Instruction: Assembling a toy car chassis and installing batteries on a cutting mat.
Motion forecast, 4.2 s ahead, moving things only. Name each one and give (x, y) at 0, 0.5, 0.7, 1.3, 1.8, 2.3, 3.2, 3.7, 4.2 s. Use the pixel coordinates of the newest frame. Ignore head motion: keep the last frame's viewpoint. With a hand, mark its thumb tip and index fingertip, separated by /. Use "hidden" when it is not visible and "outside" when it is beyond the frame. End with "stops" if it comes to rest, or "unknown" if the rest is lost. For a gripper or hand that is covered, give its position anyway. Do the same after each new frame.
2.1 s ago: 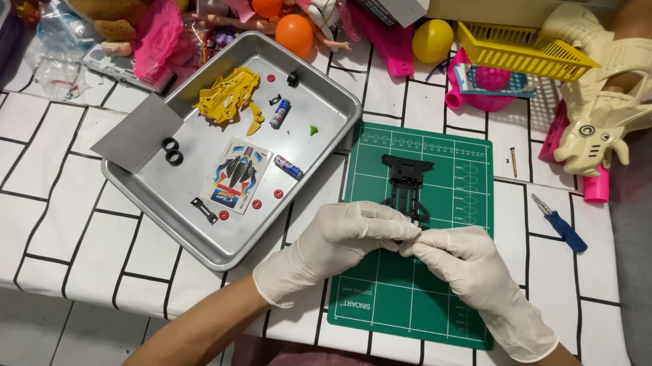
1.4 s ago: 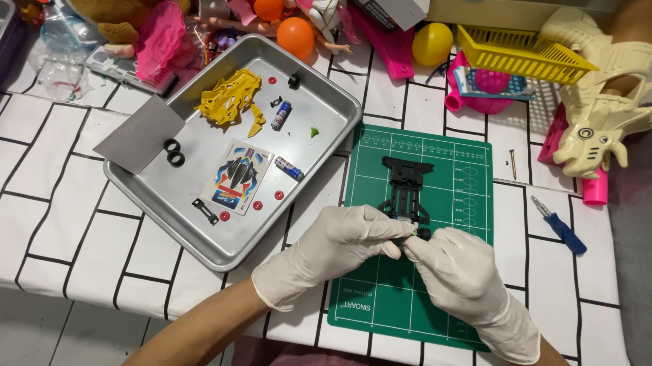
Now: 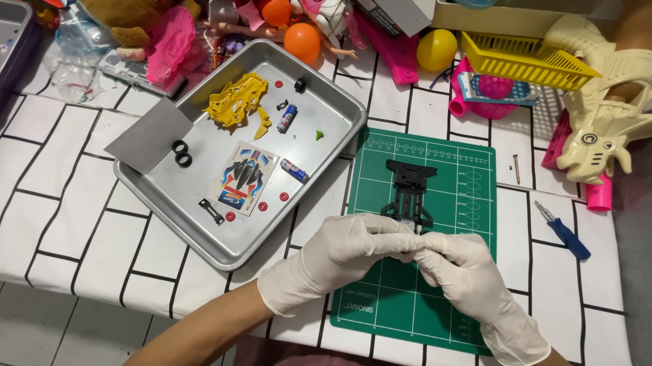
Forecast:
black wheel with metal axle: hidden hidden hidden (449, 217) (451, 211) (425, 224) (420, 228) (416, 233) (415, 237)
black rubber tire: (183, 160) (183, 160) (183, 160) hidden hidden (400, 228) (416, 228) (414, 233) (413, 237)
left hand: (390, 246)/(420, 240) (408, 253)/(428, 238) (404, 251)/(417, 234) (233, 157)/(217, 137) (188, 163)/(181, 160) (400, 244)/(396, 221) (415, 238)/(420, 210) (411, 239)/(421, 217) (411, 244)/(419, 221)
right hand: (415, 250)/(403, 258) (417, 248)/(413, 260) (417, 249)/(419, 260) (457, 235)/(451, 220) (453, 228)/(447, 213) (432, 239)/(424, 229) (425, 229)/(416, 232) (426, 234)/(416, 237) (426, 237)/(415, 237)

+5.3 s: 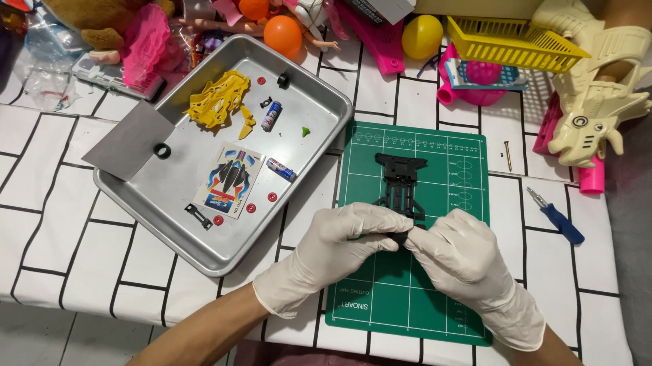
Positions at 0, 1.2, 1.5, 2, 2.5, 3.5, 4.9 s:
left hand: (398, 250)/(401, 225) (400, 242)/(407, 218) (403, 255)/(409, 223) (404, 258)/(404, 231) (404, 257)/(407, 227) (400, 262)/(404, 235) (395, 252)/(392, 238)
right hand: (410, 236)/(411, 234) (411, 237)/(414, 234) (412, 238)/(414, 238) (413, 239)/(412, 240) (412, 241)/(414, 241) (411, 246)/(409, 247) (410, 244)/(408, 242)

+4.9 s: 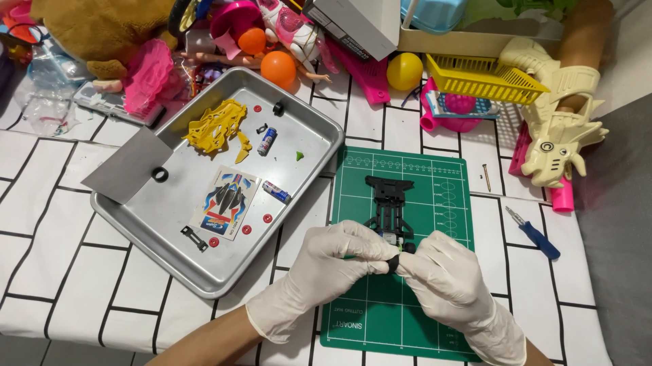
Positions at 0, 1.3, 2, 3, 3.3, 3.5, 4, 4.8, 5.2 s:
black wheel with metal axle: (394, 262) (393, 243) (393, 247) (392, 249) (395, 246) (427, 223) (434, 222) (417, 231) (416, 234)
black rubber tire: (392, 263) (391, 243) (391, 247) (390, 250) (394, 247) (427, 223) (435, 221) (419, 230) (418, 234)
left hand: (387, 269)/(384, 255) (388, 259)/(392, 228) (390, 263)/(392, 233) (391, 266)/(394, 236) (387, 255)/(392, 229) (352, 219)/(355, 238) (399, 263)/(405, 238) (378, 249)/(377, 242) (385, 240)/(381, 231)
right hand: (400, 261)/(398, 258) (401, 249)/(400, 245) (403, 249)/(400, 246) (398, 254)/(401, 258) (398, 253)/(398, 248) (424, 237)/(428, 225) (413, 230)/(422, 221) (413, 256)/(414, 217) (413, 240)/(409, 222)

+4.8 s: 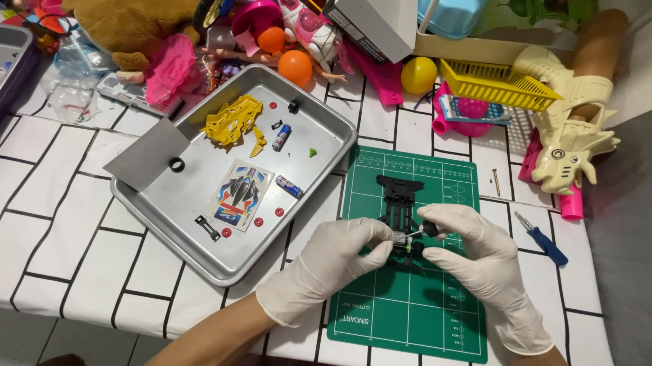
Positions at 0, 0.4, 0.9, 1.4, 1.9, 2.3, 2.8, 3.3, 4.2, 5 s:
black toy car chassis: (398, 216) (398, 216) (412, 221) (410, 220) (411, 225) (414, 229) (410, 236) (400, 235) (392, 236) (399, 238)
black wheel with metal axle: (428, 229) (427, 233) (450, 206) (442, 206) (435, 210) (432, 212) stops
black rubber tire: (430, 229) (429, 233) hidden hidden hidden hidden (435, 214) stops
left hand: (389, 246)/(388, 239) (395, 238)/(392, 229) (390, 214)/(385, 181) (385, 218)/(389, 184) (389, 222)/(391, 186) (391, 215)/(379, 181) (389, 221)/(379, 174) (396, 221)/(388, 185) stops
right hand: (424, 254)/(426, 215) (423, 238)/(420, 220) (454, 209)/(450, 200) (448, 212)/(443, 203) (439, 214)/(432, 205) (435, 216)/(428, 205) (431, 224)/(432, 203) (427, 221)/(439, 204) (425, 223)/(439, 201) (433, 217)/(432, 206)

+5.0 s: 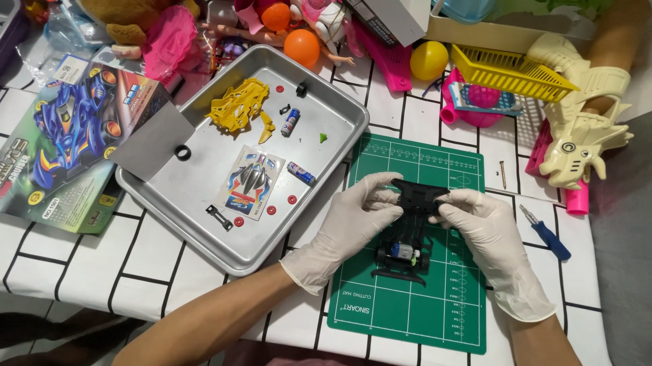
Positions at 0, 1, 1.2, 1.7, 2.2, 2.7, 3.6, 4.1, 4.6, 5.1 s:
black toy car chassis: (411, 229) (411, 229) (413, 231) (420, 239) (430, 238) (431, 235) (421, 240) (418, 242) stops
black wheel hub: (302, 89) (302, 89) (302, 89) (302, 89) (321, 105) (342, 123) (397, 206) (399, 209) stops
left hand: (402, 213)/(396, 177) (406, 215)/(397, 177) (409, 218)/(399, 180) (413, 224)/(403, 181) (310, 94)/(296, 77) (340, 131)/(346, 113) (402, 215)/(404, 191) (405, 219)/(403, 197) stops
right hand: (439, 208)/(438, 197) (446, 202)/(434, 193) (442, 202)/(429, 188) (425, 212)/(427, 187) (436, 209)/(450, 168) (434, 205)/(448, 170) (422, 212)/(433, 180) (420, 214)/(429, 193) stops

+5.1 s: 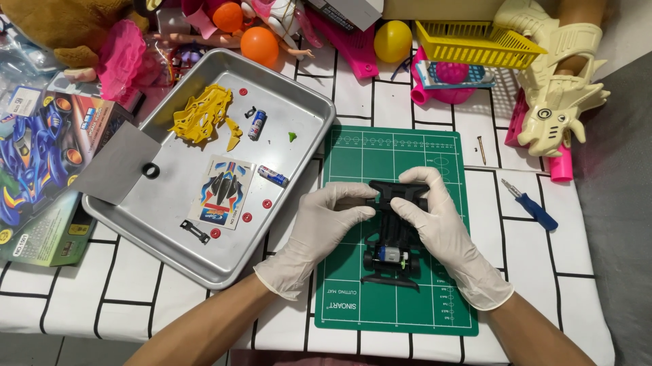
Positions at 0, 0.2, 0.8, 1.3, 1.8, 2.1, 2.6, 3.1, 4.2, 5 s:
right hand: (394, 203)/(402, 182) (394, 202)/(401, 182) (394, 204)/(401, 188) (394, 203)/(403, 192) (393, 203)/(402, 195) (392, 203)/(402, 196) (393, 202)/(404, 196) (393, 203)/(404, 196) (407, 205)/(399, 184) (387, 213)/(398, 165)

